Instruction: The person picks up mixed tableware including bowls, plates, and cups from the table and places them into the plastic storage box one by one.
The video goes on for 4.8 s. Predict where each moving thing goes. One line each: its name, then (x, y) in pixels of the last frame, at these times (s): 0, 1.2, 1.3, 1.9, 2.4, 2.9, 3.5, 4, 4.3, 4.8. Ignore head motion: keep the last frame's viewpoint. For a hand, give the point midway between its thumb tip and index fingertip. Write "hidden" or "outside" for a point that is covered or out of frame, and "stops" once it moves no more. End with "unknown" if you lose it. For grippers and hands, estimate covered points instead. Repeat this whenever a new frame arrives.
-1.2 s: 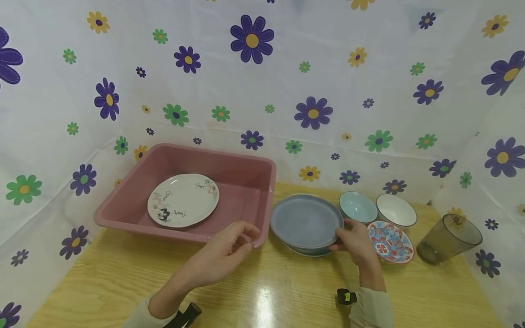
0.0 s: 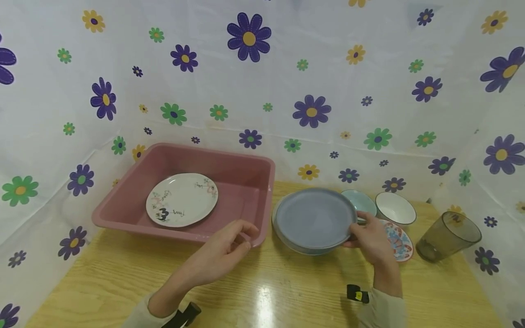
grey-blue plate: (316, 219) (326, 210) (326, 210) (326, 216) (323, 218) (317, 215) (307, 211) (301, 208) (295, 204) (286, 196)
left hand: (247, 234) (260, 204) (263, 203) (273, 200) (270, 201) (267, 201) (256, 197) (248, 195) (243, 193) (234, 188)
right hand: (338, 215) (353, 211) (353, 211) (356, 213) (355, 213) (349, 208) (339, 200) (336, 198) (329, 199) (316, 204)

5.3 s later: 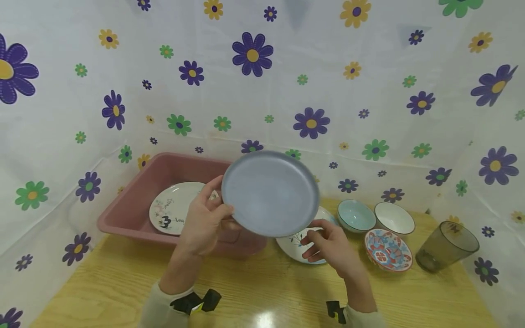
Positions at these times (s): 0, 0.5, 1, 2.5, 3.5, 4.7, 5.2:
grey-blue plate: (271, 194) (244, 191) (219, 182) (195, 183) (183, 188) (181, 193) (182, 193)
left hand: (223, 189) (201, 188) (182, 183) (159, 184) (152, 187) (151, 193) (154, 194)
right hand: (295, 224) (277, 233) (273, 236) (261, 234) (252, 218) stops

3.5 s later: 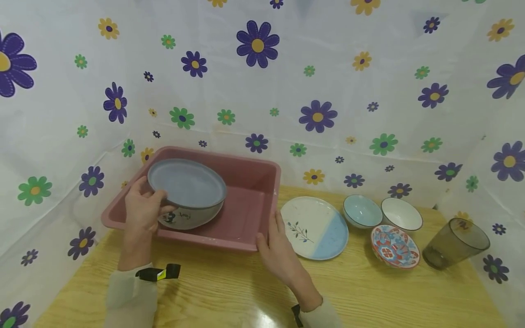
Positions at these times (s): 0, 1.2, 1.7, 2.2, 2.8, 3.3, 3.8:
grey-blue plate: (187, 183) (185, 188) (185, 188) (185, 189) (185, 192) (182, 195) (185, 198)
left hand: (156, 182) (155, 188) (158, 189) (155, 190) (151, 192) (154, 196) (156, 200)

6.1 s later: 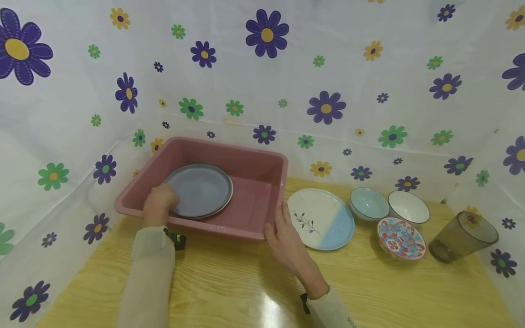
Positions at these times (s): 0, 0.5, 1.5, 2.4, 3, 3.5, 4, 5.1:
grey-blue plate: (197, 190) (201, 190) (204, 190) (218, 180) stops
left hand: (170, 197) (167, 190) (167, 191) (182, 168) (191, 167) (194, 168) (198, 169) (221, 176)
right hand: (264, 208) (264, 206) (273, 206) (307, 204) (326, 207) (338, 211) (347, 217) (342, 222)

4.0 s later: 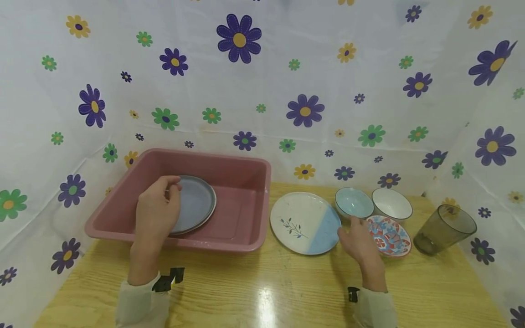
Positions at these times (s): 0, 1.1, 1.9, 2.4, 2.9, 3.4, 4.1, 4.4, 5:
left hand: (175, 181) (200, 187) (204, 189) (204, 189) (201, 189) (201, 189) (216, 195) stops
right hand: (332, 219) (328, 225) (324, 235) (323, 235) (322, 237) (322, 236) (322, 236) (321, 235) (322, 231)

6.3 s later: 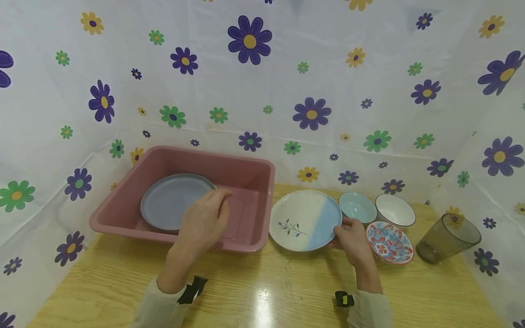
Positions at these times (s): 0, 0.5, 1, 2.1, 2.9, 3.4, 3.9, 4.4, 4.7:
white and blue plate with leaf sprig: (306, 220) (311, 221) (320, 214) (334, 209) (329, 217) (320, 223) (320, 225) (316, 222) (312, 220)
left hand: (224, 196) (225, 196) (229, 198) (249, 198) (263, 204) (266, 207) (264, 207) (261, 206) (257, 203)
right hand: (325, 220) (332, 214) (344, 211) (362, 209) (363, 211) (353, 212) (352, 211) (347, 207) (344, 206)

